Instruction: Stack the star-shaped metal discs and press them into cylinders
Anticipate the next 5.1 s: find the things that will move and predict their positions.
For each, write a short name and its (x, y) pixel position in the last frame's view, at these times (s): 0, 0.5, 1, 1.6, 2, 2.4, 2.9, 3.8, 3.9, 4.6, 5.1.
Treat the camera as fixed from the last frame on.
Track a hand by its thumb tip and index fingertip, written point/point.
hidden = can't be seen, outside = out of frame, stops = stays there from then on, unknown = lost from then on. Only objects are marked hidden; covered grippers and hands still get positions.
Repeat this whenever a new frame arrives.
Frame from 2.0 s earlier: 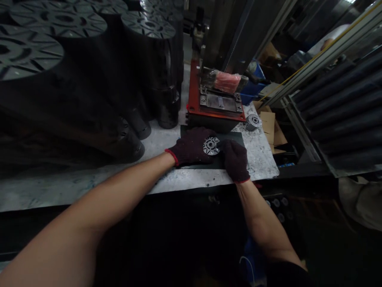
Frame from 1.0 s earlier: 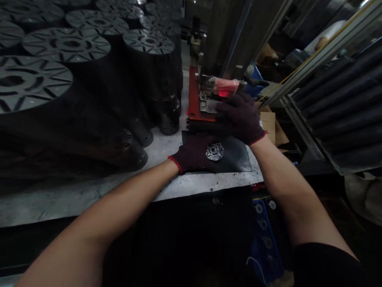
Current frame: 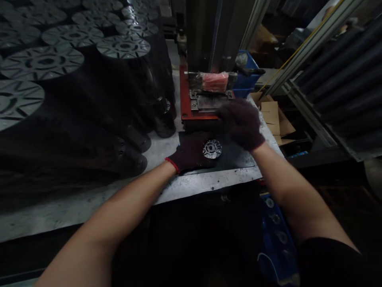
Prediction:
right hand: (217, 110)/(214, 114) (219, 139)/(215, 149) (218, 142)/(215, 149) (212, 109)/(210, 103) (233, 143)/(224, 140) (220, 146)/(216, 146) (213, 141)/(215, 137) (235, 136)/(231, 136) (234, 141)/(232, 140) (225, 141)/(221, 149) (220, 138)/(216, 132)

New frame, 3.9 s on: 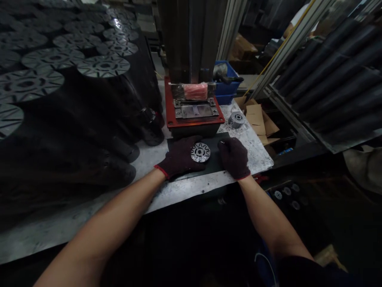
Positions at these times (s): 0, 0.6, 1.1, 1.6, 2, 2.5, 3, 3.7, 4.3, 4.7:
left hand: (203, 166)/(200, 138) (205, 165)/(203, 144) (205, 164)/(204, 146) (205, 169)/(202, 142) stops
right hand: (220, 144)/(218, 143) (211, 145)/(209, 152) (205, 142)/(201, 137) (220, 124)/(212, 129) (210, 148)/(205, 154) (209, 156)/(202, 156) (204, 158)/(199, 157) (202, 125)/(202, 131) (205, 149)/(204, 155) (196, 118)/(195, 116)

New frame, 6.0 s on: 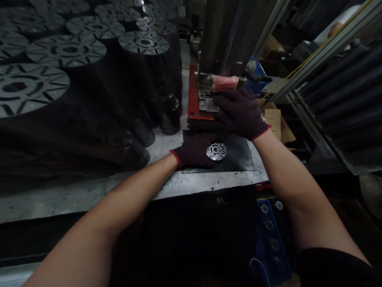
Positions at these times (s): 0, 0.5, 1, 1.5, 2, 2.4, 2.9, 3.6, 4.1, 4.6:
right hand: (216, 114)/(215, 100) (233, 149)/(228, 144) (230, 143)/(223, 149) (224, 141)/(219, 135) (252, 128)/(241, 129) (227, 146)/(220, 151) (224, 146)/(217, 132) (227, 139)/(221, 146) (215, 115)/(213, 100) (227, 143)/(219, 149)

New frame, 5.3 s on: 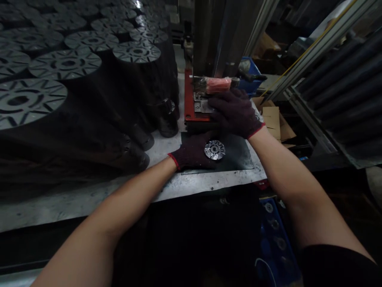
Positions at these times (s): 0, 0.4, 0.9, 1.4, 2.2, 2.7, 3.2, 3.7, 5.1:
right hand: (209, 115)/(209, 104) (238, 140)/(234, 138) (223, 146)/(218, 146) (218, 108)/(215, 107) (222, 152)/(216, 150) (212, 113)/(210, 107) (222, 138)/(219, 144) (209, 115)/(206, 103) (242, 122)/(235, 125)

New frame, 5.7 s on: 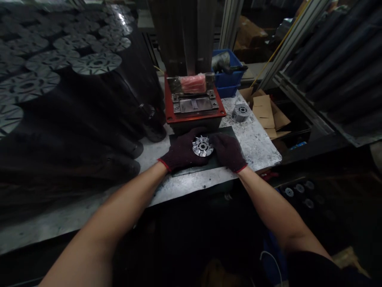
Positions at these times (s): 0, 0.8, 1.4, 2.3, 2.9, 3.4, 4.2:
slotted metal rotor cylinder: (203, 147) (204, 145) (205, 145) (203, 146) (203, 145) (204, 144) (214, 147)
left hand: (207, 161)/(206, 129) (207, 162)/(205, 128) (206, 161)/(206, 129) (208, 162)/(206, 127) (207, 162)/(207, 127) (215, 160)/(202, 123) (195, 138)/(197, 129)
right hand: (212, 137)/(208, 141) (211, 144)/(207, 144) (209, 141)/(205, 140) (226, 135)/(220, 139) (211, 149)/(204, 146) unknown

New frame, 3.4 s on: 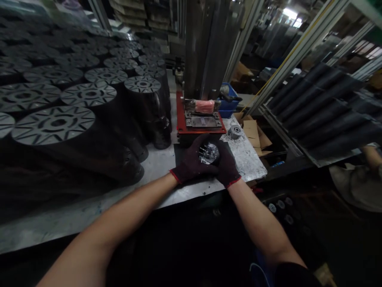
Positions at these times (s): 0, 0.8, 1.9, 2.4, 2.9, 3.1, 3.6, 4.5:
slotted metal rotor cylinder: (208, 154) (211, 158) hidden hidden hidden (253, 153) stops
slotted metal rotor cylinder: (146, 96) (146, 96) (146, 96) (152, 91) (182, 127) (193, 140) (204, 160) (205, 161)
left hand: (218, 168)/(208, 136) (199, 149)/(201, 141) unknown

